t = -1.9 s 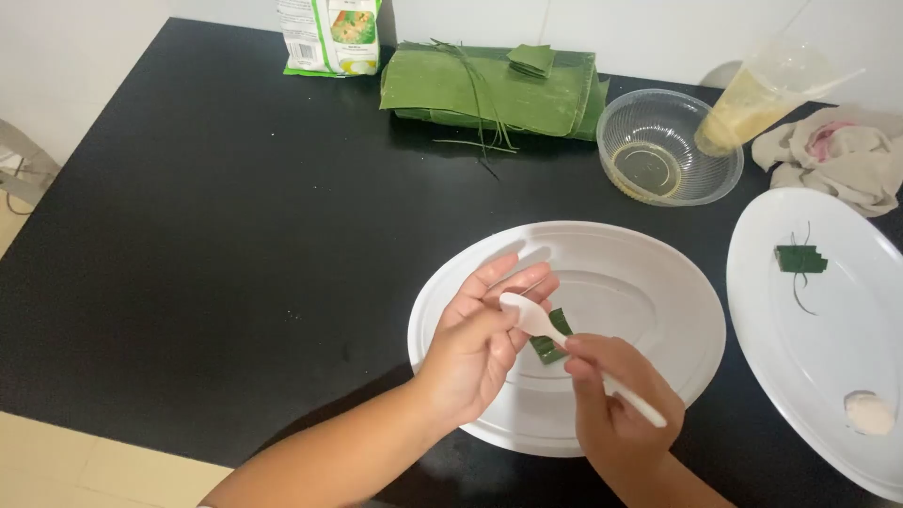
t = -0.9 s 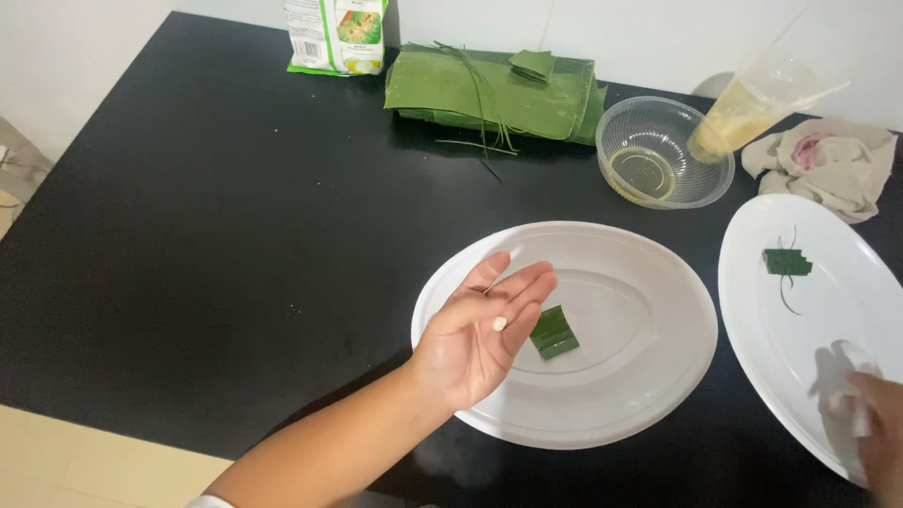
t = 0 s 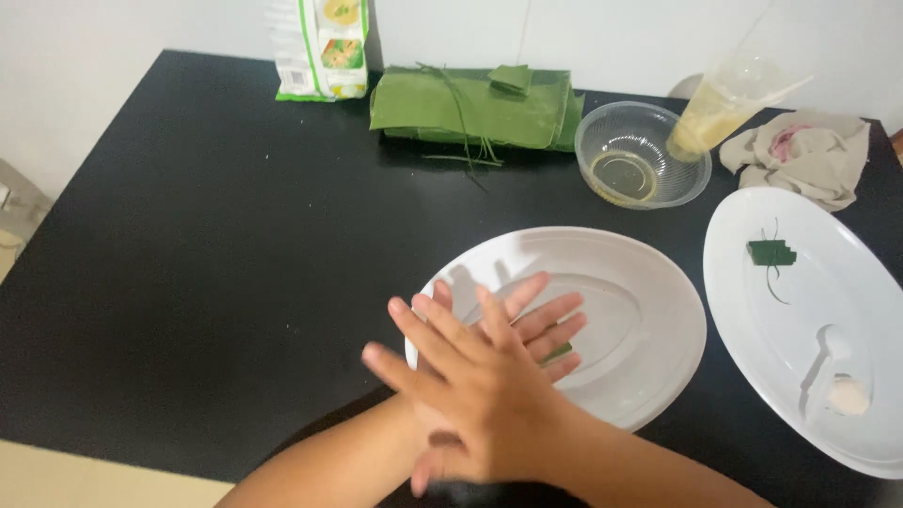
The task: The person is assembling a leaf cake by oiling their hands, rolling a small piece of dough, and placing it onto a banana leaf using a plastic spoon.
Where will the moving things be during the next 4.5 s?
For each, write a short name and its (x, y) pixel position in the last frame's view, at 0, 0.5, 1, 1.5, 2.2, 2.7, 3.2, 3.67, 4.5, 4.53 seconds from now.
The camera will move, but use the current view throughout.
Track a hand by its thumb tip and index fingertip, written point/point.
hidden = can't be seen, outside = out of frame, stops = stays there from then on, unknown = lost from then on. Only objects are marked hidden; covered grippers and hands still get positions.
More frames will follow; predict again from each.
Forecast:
left hand: (439, 285)/(545, 272) (397, 255)/(492, 229) (408, 261)/(494, 267) (430, 267)/(526, 269) (407, 249)/(486, 231) (387, 243)/(466, 216) (380, 237)/(454, 205) stops
right hand: (411, 488)/(371, 357) (443, 427)/(415, 309) (470, 394)/(435, 283) (467, 403)/(433, 292) (466, 388)/(465, 260) (457, 392)/(448, 271) (464, 428)/(432, 288) (470, 437)/(434, 296) (474, 397)/(446, 282) (476, 405)/(442, 290)

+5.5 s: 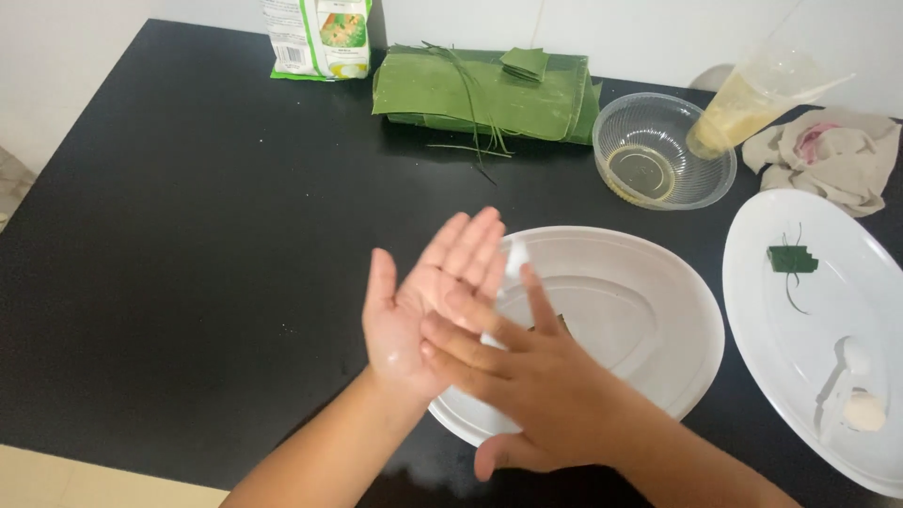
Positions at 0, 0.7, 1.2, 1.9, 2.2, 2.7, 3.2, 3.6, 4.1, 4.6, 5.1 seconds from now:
left hand: (379, 247)/(466, 215) (404, 256)/(495, 237) (387, 250)/(477, 228) (385, 255)/(478, 225) (385, 251)/(477, 225) (384, 251)/(475, 228) (368, 250)/(466, 220) (400, 261)/(501, 252) (390, 260)/(506, 244) (407, 265)/(518, 252) (357, 246)/(472, 217)
right hand: (471, 478)/(425, 353) (468, 422)/(448, 314) (474, 419)/(449, 333) (472, 478)/(415, 353) (468, 402)/(448, 313) (475, 399)/(450, 309) (474, 417)/(442, 322) (462, 404)/(450, 304) (462, 442)/(436, 319) (451, 415)/(448, 313) (465, 434)/(446, 325)

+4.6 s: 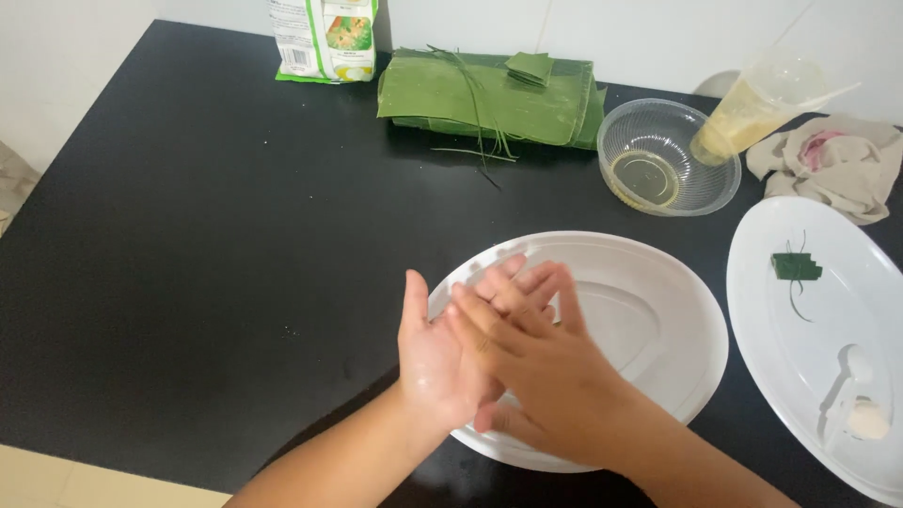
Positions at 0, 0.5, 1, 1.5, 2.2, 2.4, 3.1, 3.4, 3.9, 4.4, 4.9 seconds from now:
left hand: (413, 267)/(525, 255) (364, 248)/(479, 220) (412, 258)/(474, 245) (391, 253)/(477, 241) (395, 259)/(469, 243) (397, 265)/(456, 246) (545, 327)/(545, 311) (508, 286)/(510, 295) (540, 314)/(550, 309) (510, 292)/(577, 328) (483, 273)/(565, 299)
right hand: (457, 418)/(454, 316) (470, 437)/(452, 328) (459, 431)/(458, 327) (479, 422)/(450, 317) (462, 430)/(442, 314) (470, 337)/(469, 255) (691, 366)/(537, 316) (734, 330)/(570, 291) (563, 420)/(548, 303) (582, 349)/(588, 303) (636, 343)/(630, 297)

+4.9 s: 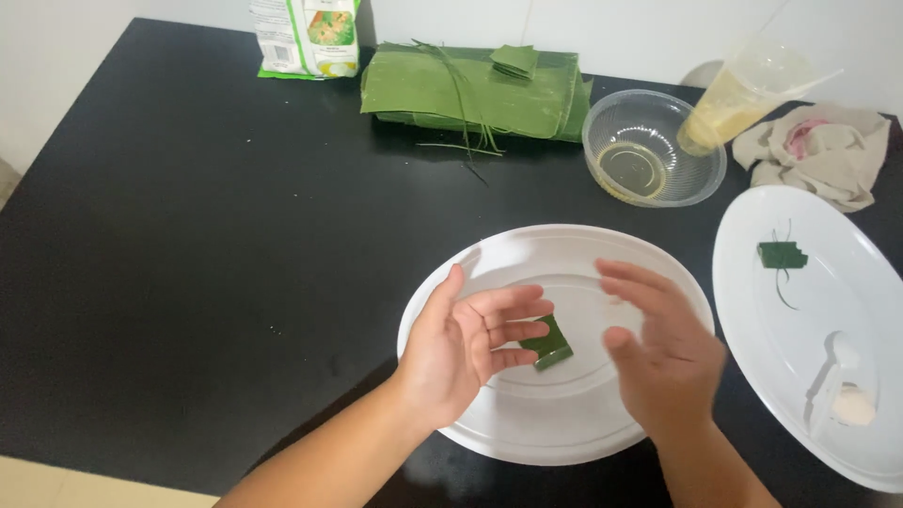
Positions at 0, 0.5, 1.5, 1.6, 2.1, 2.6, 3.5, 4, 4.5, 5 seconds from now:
tiny piece of white dough: hidden hidden (460, 336) (463, 337) (461, 340) (489, 355) (481, 351) (477, 349) (475, 350) (484, 354)
left hand: (458, 268)/(542, 292) (439, 260)/(529, 270) (394, 266)/(488, 259) (410, 265)/(491, 261) (401, 268)/(492, 248) (412, 271)/(540, 265) (416, 269)/(530, 268) (427, 268)/(521, 263) (425, 270)/(519, 264) (421, 271)/(532, 272)
right hand: (607, 334)/(604, 288) (600, 312)/(595, 315) (561, 448)/(490, 326) (583, 427)/(496, 323) (504, 419)/(480, 312) (521, 430)/(486, 319) (680, 321)/(535, 300) (585, 321)/(563, 319) (583, 314)/(586, 343) (580, 406)/(493, 330)

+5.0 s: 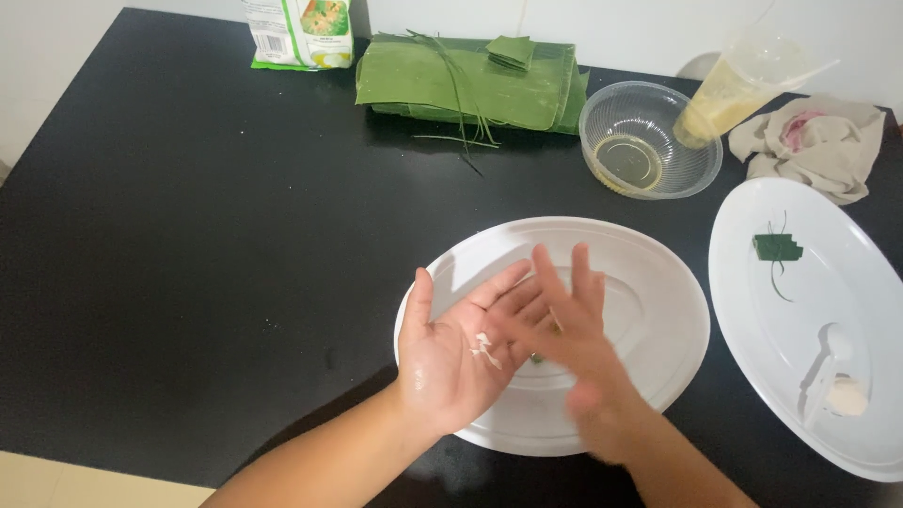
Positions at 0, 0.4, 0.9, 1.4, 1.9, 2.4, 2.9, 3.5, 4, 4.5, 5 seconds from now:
tiny piece of white dough: (484, 347) (473, 333) (473, 334) hidden hidden hidden (479, 355) (477, 345) (476, 337) (457, 323) (448, 315)
left hand: (420, 264)/(531, 264) (388, 271)/(502, 244) (377, 271)/(501, 242) (429, 313)/(515, 280) (447, 303)/(507, 254) (367, 252)/(484, 235) (427, 269)/(493, 273) (414, 277)/(530, 270) (394, 269)/(513, 257) (361, 247)/(483, 231) (362, 249)/(459, 224)
right hand: (581, 399)/(493, 323) (486, 484)/(452, 348) (495, 486)/(444, 353) (496, 483)/(498, 318) (460, 426)/(445, 264) (427, 458)/(400, 296) (457, 435)/(412, 278) (480, 425)/(427, 268) (566, 377)/(432, 271) (570, 395)/(435, 293) (621, 377)/(491, 223)

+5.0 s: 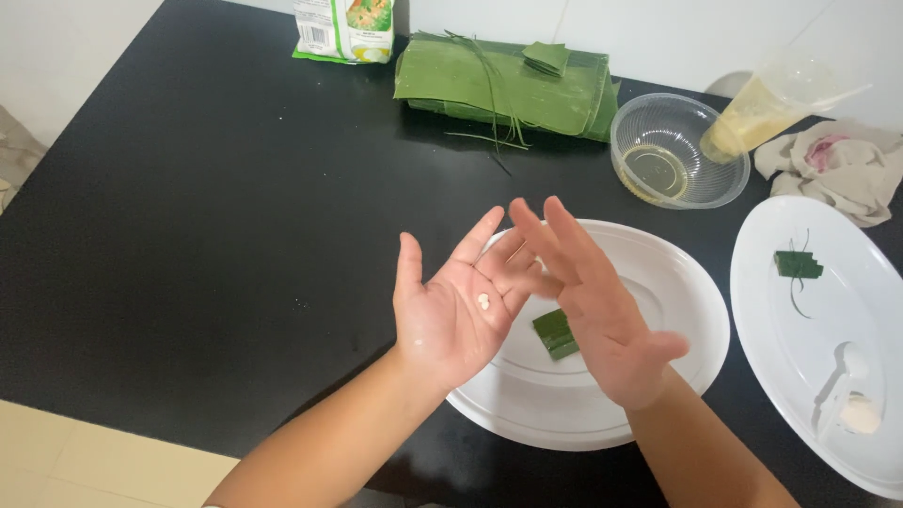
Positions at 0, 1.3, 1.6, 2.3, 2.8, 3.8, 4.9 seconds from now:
tiny piece of white dough: (484, 301) hidden hidden (496, 317) (487, 306) hidden hidden
left hand: (406, 232)/(499, 215) (441, 267)/(533, 259) (447, 267)/(539, 259) (428, 242)/(522, 230) (434, 239)/(505, 223) (495, 256)/(507, 236) (476, 257)/(493, 258)
right hand: (682, 345)/(549, 208) (467, 456)/(450, 296) (509, 387)/(526, 250) (723, 287)/(570, 194) (572, 268)/(538, 238) (593, 249)/(483, 245) (562, 272)/(471, 251)

